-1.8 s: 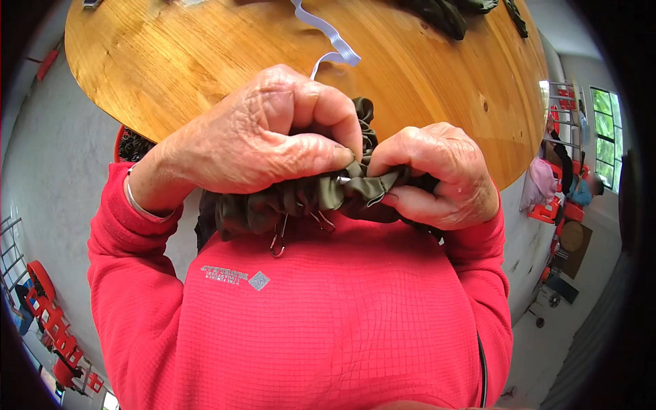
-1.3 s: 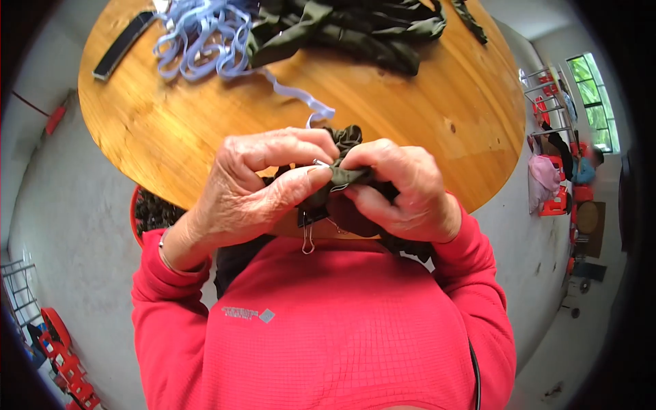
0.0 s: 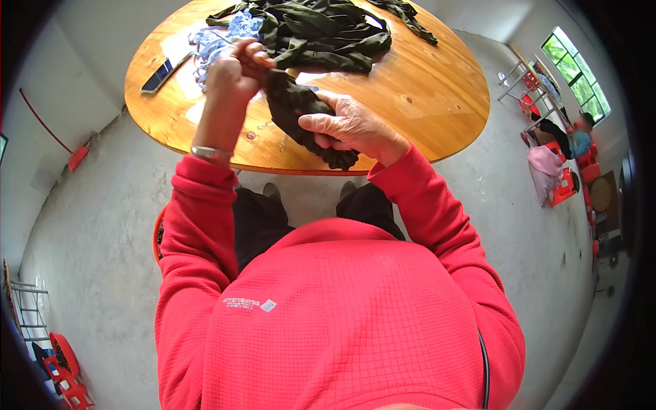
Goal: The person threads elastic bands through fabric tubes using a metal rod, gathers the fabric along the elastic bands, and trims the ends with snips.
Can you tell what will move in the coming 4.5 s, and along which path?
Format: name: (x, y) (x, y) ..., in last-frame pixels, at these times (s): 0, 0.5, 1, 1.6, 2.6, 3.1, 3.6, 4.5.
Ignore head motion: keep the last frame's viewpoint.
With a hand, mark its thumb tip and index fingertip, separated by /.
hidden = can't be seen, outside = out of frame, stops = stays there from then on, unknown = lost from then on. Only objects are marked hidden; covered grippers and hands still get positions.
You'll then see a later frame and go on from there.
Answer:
thin metal rod: (261, 70) (268, 58) (226, 53) (251, 37) (254, 46) (344, 42) (373, 39) (421, 36)
gathered olive fabric scrunchie: (328, 138) (323, 126) (312, 132) (311, 130) (312, 148) (320, 146) (322, 149) (341, 120)
bunch of olive fabric scrunchies: (290, 102) (290, 102) (266, 104) (288, 112) (296, 109) (296, 109) (296, 109) (336, 121)
light blue elastic band: (299, 90) (299, 90) (299, 90) hidden (288, 108) (325, 120) (323, 144) (305, 92)
black binder clip: (291, 128) (276, 132) (261, 136) hidden hidden (298, 122) hidden hidden
left hand: (244, 37)/(245, 45) (251, 19)/(262, 24) (210, 26)/(212, 30) (261, 33)/(274, 36) (235, 15)/(257, 14) (312, 35)/(325, 46) (331, 117)/(329, 132) (361, 145)/(353, 140)
right hand: (302, 119)/(305, 122) (296, 95)/(291, 99) (308, 131)/(312, 139) (291, 101)/(293, 109) (325, 113)/(329, 100) (331, 81)/(328, 88) (349, 77)/(338, 103) (401, 87)/(397, 121)

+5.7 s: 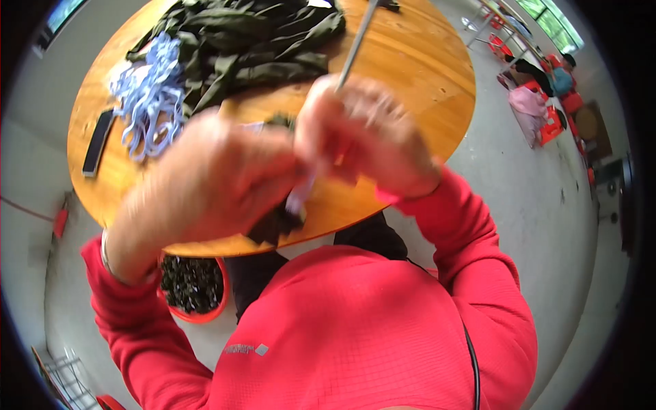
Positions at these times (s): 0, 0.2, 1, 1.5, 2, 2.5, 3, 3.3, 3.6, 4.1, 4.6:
thin metal rod: (358, 41) (304, 80) (357, 80) (381, 75) (332, 84) (385, 94) (421, 75) (395, 70) (400, 75) stops
gathered olive fabric scrunchie: (275, 221) (264, 270) (269, 233) (271, 214) (237, 230) (239, 234) (234, 231) (227, 229) stops
bunch of olive fabric scrunchies: (277, 128) (277, 128) (277, 128) (277, 128) (277, 128) (277, 128) (277, 128) (277, 128) (277, 128) (277, 128) (188, 178)
light blue elastic band: (300, 193) (294, 238) (270, 209) (275, 226) (199, 205) (201, 198) (198, 200) (191, 202) (189, 200) (187, 199) (167, 192)
black thread snips: hidden hidden hidden hidden hidden hidden (195, 98) (195, 98) (195, 98) (235, 99) (281, 105)
left hand: (294, 177)/(295, 175) (267, 246)/(257, 246) (271, 224)/(278, 226) (244, 245)/(244, 249) (189, 211)/(199, 220) (193, 203)/(201, 212) (192, 208)/(197, 213) (186, 211)/(191, 214) (184, 209)/(189, 213) (181, 207)/(189, 213) (160, 203)/(179, 203)
right hand: (330, 92)/(319, 144) (312, 185)/(332, 226) (285, 165)/(301, 209) (321, 167)/(336, 208) (362, 95)/(367, 114) (417, 103)/(420, 118) (441, 98)/(443, 102) (393, 84)/(392, 77) (233, 94)/(225, 92) (230, 80)/(228, 77) (306, 108)/(305, 104)

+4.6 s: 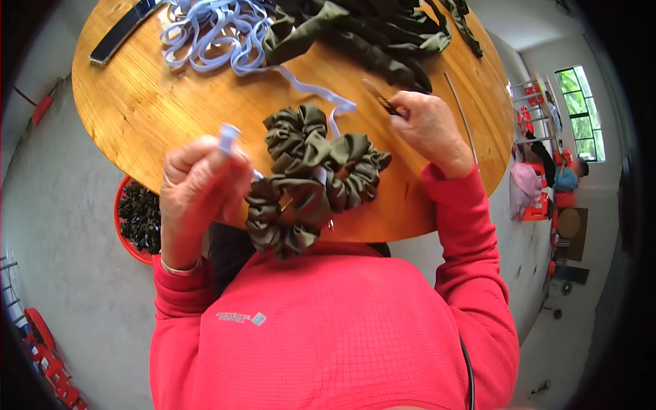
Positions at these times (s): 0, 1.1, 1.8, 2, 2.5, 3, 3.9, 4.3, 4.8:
gathered olive fabric scrunchie: (287, 215) (301, 244) (311, 197) (313, 198) (269, 214) (257, 238) (304, 184) (298, 146) (299, 141)
bunch of olive fabric scrunchies: (326, 156) (320, 186) (319, 149) (322, 151) (368, 169) (384, 161) (342, 138) (328, 115) (325, 112)
light blue elastic band: (229, 139) (299, 123) (312, 75) (308, 85) (315, 175) (290, 194) (314, 123) (318, 107) (314, 166)
black thread snips: (383, 99) (420, 126) stops
black binder clip: hidden hidden (302, 208) (310, 204) (374, 217) hidden hidden hidden hidden
left hand: (214, 151)/(239, 161) (272, 123)/(309, 144) (309, 90)/(311, 100) (308, 104)/(307, 108) (300, 167)/(281, 170) (268, 190)/(261, 201) (309, 132)/(305, 117) (293, 176)/(307, 144) (294, 176)/(303, 162)
right hand: (398, 115)/(396, 109) (324, 214)/(312, 153) (329, 147)/(341, 104) (332, 149)/(344, 108) (380, 175)/(379, 144) (384, 166)/(385, 138) (332, 170)/(334, 158) (328, 169)/(326, 163) (333, 170)/(340, 169)

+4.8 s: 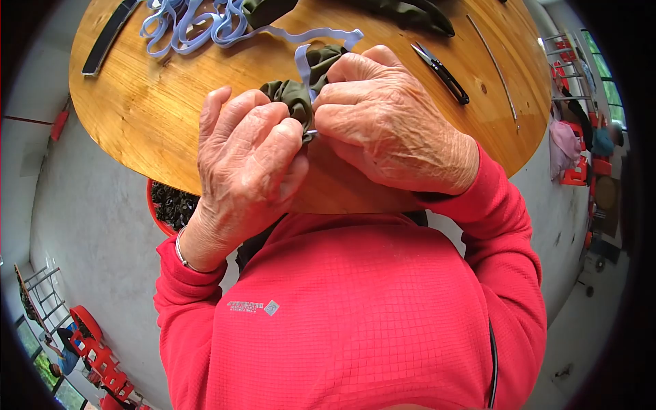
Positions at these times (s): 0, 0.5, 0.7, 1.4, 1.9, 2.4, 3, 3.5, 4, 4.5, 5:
gathered olive fabric scrunchie: (287, 106) (285, 111) (274, 111) (284, 115) (284, 113) (301, 119) (286, 110) (267, 104) (273, 99) (282, 152) (321, 199)
bunch of olive fabric scrunchies: (330, 68) (349, 68) (360, 68) (364, 68) (364, 63) (367, 79) (406, 85) (407, 60) (392, 71) (345, 51) (352, 93)
light blue elastic band: (310, 131) (327, 131) (328, 130) (327, 136) (319, 104) (330, 127) (342, 141) (326, 121) (311, 95) (321, 88) (322, 152)
black binder clip: hidden hidden hidden hidden (411, 101) (421, 102) hidden hidden (418, 56) hidden hidden
left hand: (290, 146)/(294, 129) (273, 146)/(278, 133) (260, 143)/(266, 129) (274, 151)/(278, 134) (279, 152)/(285, 135) (290, 162)/(295, 146) (277, 146)/(281, 135) (258, 139)/(265, 124) (270, 136)/(274, 119) (292, 108)/(287, 71) (302, 170)/(313, 155)
right hand: (336, 133)/(341, 132) (361, 132)/(365, 130) (372, 132)/(377, 132) (364, 140)/(370, 135) (332, 149)/(339, 142) (348, 158)/(357, 156) (392, 152)/(402, 150) (383, 118)/(391, 121) (325, 78)/(304, 68) (318, 128)/(318, 122) (343, 158)/(340, 144)

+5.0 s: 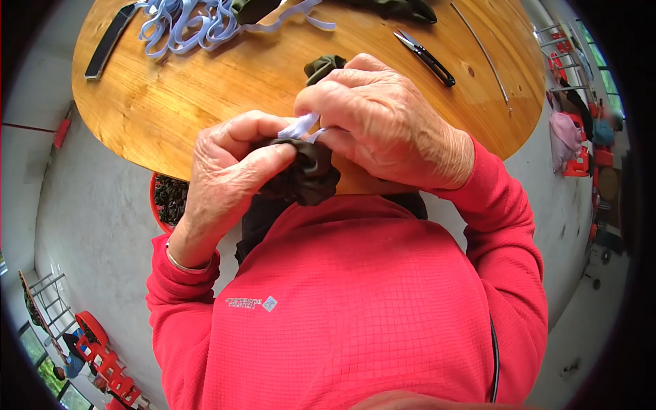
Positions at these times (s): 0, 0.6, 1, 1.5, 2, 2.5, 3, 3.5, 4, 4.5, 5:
gathered olive fabric scrunchie: (302, 172) (309, 183) (315, 192) (299, 239) (272, 238) (281, 236) (299, 239) (308, 234) (306, 209) (315, 224) (342, 232)
bunch of olive fabric scrunchies: (326, 72) (332, 84) (329, 85) (337, 122) (360, 109) (355, 118) (333, 106) stops
light blue elastic band: (301, 128) (302, 145) (300, 142) (296, 190) (320, 185) (321, 177) (330, 186) (317, 171) (301, 165) (325, 178) (340, 178)
left hand: (284, 146)/(294, 133) (277, 169)/(284, 156) (313, 168)/(312, 151) (322, 203)/(321, 204) (294, 218)/(290, 211) (308, 212)/(304, 206) (325, 212)/(323, 202) (341, 203)/(340, 192) (286, 167)/(305, 169) (303, 178)/(313, 193) (337, 183)/(338, 206)
right hand: (321, 132)/(316, 117) (327, 149)/(314, 112) (325, 143)/(317, 130) (344, 192)/(339, 182) (378, 162)/(373, 153) (368, 144)/(355, 136) (344, 182)/(337, 175) (322, 161)/(335, 157) (333, 167)/(331, 160) (347, 169)/(342, 154) (340, 162)/(335, 158)

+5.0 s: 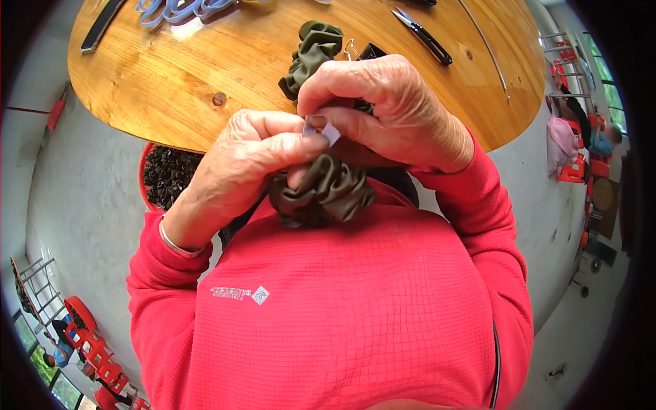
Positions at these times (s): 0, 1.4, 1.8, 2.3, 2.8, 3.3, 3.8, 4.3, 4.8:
gathered olive fabric scrunchie: (322, 192) (356, 187) (363, 189) (359, 183) (365, 181) (360, 177) (343, 165) (343, 172) (348, 175)
bunch of olive fabric scrunchies: (318, 64) (318, 64) (318, 64) (318, 64) (340, 82) (327, 78) (325, 61) (314, 65) (305, 69)
light blue elastic band: (322, 131) (332, 156) (326, 156) (323, 145) (323, 140) (315, 147) (309, 120) (312, 123) (312, 133)
black binder clip: (368, 53) (368, 53) (368, 53) (368, 53) (355, 62) (354, 61) (352, 61) (350, 60) (350, 72)
left hand: (319, 135)/(319, 163) (327, 158)/(337, 174) (317, 158)/(328, 175) (316, 147)/(323, 165) (313, 140)/(320, 158) (309, 153)/(311, 149) (292, 125)/(305, 115) (304, 126)/(310, 114) (306, 135)/(316, 124)
right hand: (324, 116)/(317, 110) (372, 171)/(370, 162) (377, 174)/(376, 162) (377, 170)/(378, 162) (381, 157)/(355, 147) (358, 157)/(347, 152) (335, 145)/(339, 134) (337, 147)/(333, 108) (347, 127)/(316, 115)

